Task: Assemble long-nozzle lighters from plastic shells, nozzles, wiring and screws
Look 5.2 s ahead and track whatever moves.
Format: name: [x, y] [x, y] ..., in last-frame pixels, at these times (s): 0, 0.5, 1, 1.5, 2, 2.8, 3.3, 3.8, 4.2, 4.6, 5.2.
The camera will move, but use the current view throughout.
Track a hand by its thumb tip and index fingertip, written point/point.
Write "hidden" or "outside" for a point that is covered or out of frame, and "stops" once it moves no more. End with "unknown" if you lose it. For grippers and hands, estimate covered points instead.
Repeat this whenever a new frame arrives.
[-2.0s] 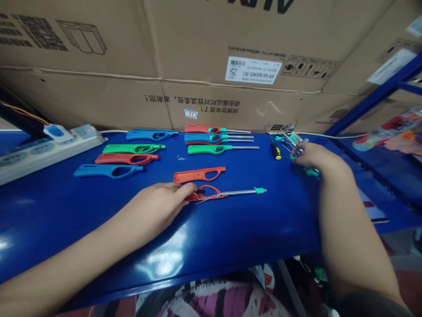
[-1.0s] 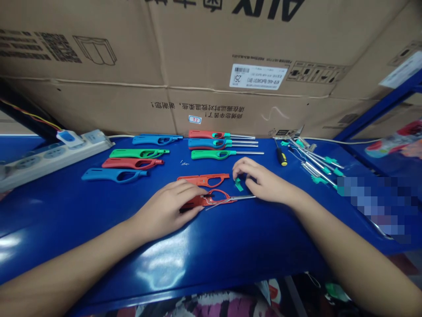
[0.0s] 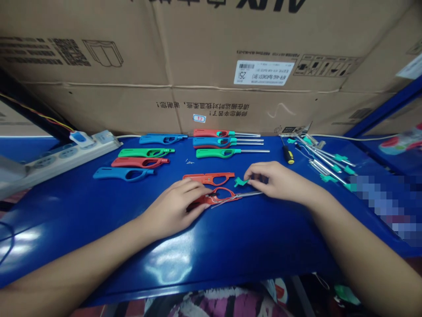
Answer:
red lighter body with metal nozzle: [215, 197] [213, 202] [212, 203] [209, 204] [211, 205] [212, 203] [215, 203] [214, 202] [213, 202] [213, 198] [211, 203]
green plastic trigger: [240, 182] [222, 197] [220, 198] [218, 198] [219, 198] [219, 201] [221, 205] [219, 204] [218, 203] [216, 199] [217, 199]
left hand: [207, 204]/[215, 194] [208, 208]/[214, 200] [208, 208]/[214, 199] [209, 208]/[214, 199] [209, 209]/[219, 192] [208, 206]/[217, 190] [213, 207]/[215, 205] [212, 206]/[214, 206] [216, 208]/[217, 205] [212, 200]/[217, 193] [206, 208]/[218, 195]
right hand: [248, 182]/[245, 184] [233, 197]/[230, 200] [229, 198]/[229, 205] [227, 201]/[225, 206] [230, 200]/[221, 201] [229, 201]/[223, 194] [226, 209]/[227, 202] [223, 209]/[216, 198] [222, 208]/[214, 197] [230, 207]/[226, 200] [233, 202]/[232, 203]

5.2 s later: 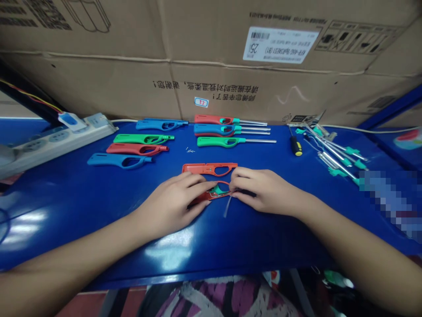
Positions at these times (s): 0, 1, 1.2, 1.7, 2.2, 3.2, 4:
small white lighter component: hidden hidden hidden hidden hidden [239, 141] [205, 176]
left hand: [207, 199]/[220, 186] [197, 199]/[202, 186] [192, 198]/[199, 187] [193, 192]/[201, 185] [197, 197]/[207, 189] [205, 181]/[212, 167] [209, 178]/[214, 180]
right hand: [236, 194]/[234, 195] [265, 151]/[252, 144] [289, 140]/[286, 130] [308, 137]/[307, 127] [296, 128]/[302, 120] [240, 144]/[242, 148] [225, 197]/[220, 198]

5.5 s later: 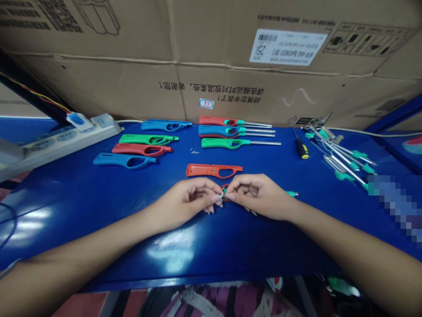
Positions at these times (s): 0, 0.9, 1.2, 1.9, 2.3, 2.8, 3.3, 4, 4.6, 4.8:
left hand: [221, 198]/[224, 196] [223, 199]/[224, 199] [222, 200]/[224, 199] [225, 201]/[224, 199] [225, 202]/[223, 195] [225, 200]/[224, 190] [225, 198]/[223, 187] [224, 198]/[223, 188] [225, 198]/[222, 181] [226, 199]/[223, 183]
right hand: [227, 197]/[228, 198] [225, 198]/[229, 199] [224, 199]/[229, 200] [223, 201]/[228, 202] [222, 201]/[226, 202] [221, 203]/[226, 203] [225, 196]/[228, 197] [225, 198]/[230, 199] [227, 194]/[227, 196] [223, 196]/[226, 199]

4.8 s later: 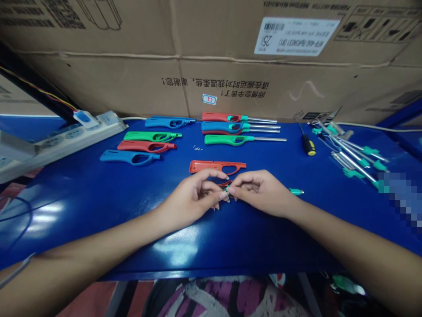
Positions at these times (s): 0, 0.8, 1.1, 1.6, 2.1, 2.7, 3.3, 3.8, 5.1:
small white lighter component: [225, 193] [225, 191] [220, 189] [220, 194] [217, 191] [216, 191] hidden hidden hidden
left hand: [229, 196]/[226, 179] [228, 192]/[226, 176] [219, 194]/[219, 191] [216, 198]/[220, 195] [211, 195]/[216, 194] [212, 196]/[214, 194] [218, 202]/[224, 195] [218, 200]/[231, 195] [212, 200]/[232, 194]
right hand: [227, 192]/[229, 196] [227, 192]/[229, 195] [230, 185]/[232, 189] [239, 188]/[237, 188] [236, 189]/[227, 186] [239, 215]/[217, 194] [239, 196]/[236, 192] [242, 195]/[241, 192] [249, 192]/[247, 194]

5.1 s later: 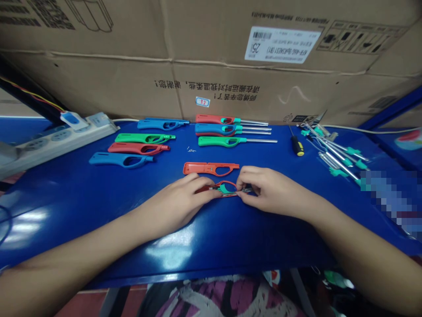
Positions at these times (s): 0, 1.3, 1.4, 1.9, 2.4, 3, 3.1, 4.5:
red lighter body with metal nozzle: [223, 191] [218, 195] [218, 196] [214, 196] [214, 195] [214, 195] [214, 194] [216, 200]
red lighter shell half: [210, 169] [214, 183] [215, 186] [211, 190] [212, 191] [212, 190] [212, 189] [213, 196]
left hand: [206, 202]/[225, 195] [200, 194]/[202, 181] [199, 197]/[199, 187] [198, 201]/[196, 194] [198, 201]/[198, 193] [197, 200]/[200, 193] [196, 199]/[200, 191] [215, 208]/[211, 194]
right hand: [242, 192]/[240, 195] [236, 184]/[228, 167] [231, 195]/[224, 176] [229, 197]/[221, 184] [228, 198]/[222, 184] [227, 198]/[221, 183] [228, 197]/[221, 181] [226, 207]/[219, 192]

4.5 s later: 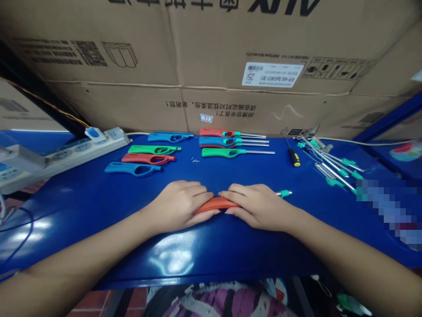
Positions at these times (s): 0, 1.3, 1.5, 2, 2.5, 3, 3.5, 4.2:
red lighter body with metal nozzle: [218, 206] [219, 196] [218, 197] [203, 179] [215, 188] [213, 191] [216, 195] [219, 188]
red lighter shell half: [215, 203] [216, 194] [216, 195] [199, 178] [210, 187] [208, 188] [211, 194] [213, 187]
left hand: [217, 213]/[214, 201] [211, 202]/[210, 195] [210, 202]/[209, 197] [194, 183]/[193, 180] [202, 191]/[204, 185] [208, 197]/[204, 198] [207, 199]/[205, 196] [205, 194]/[205, 185]
right hand: [227, 213]/[220, 198] [231, 198]/[231, 195] [230, 200]/[229, 195] [247, 182]/[244, 167] [233, 192]/[228, 186] [236, 192]/[231, 187] [235, 194]/[229, 193] [240, 185]/[237, 188]

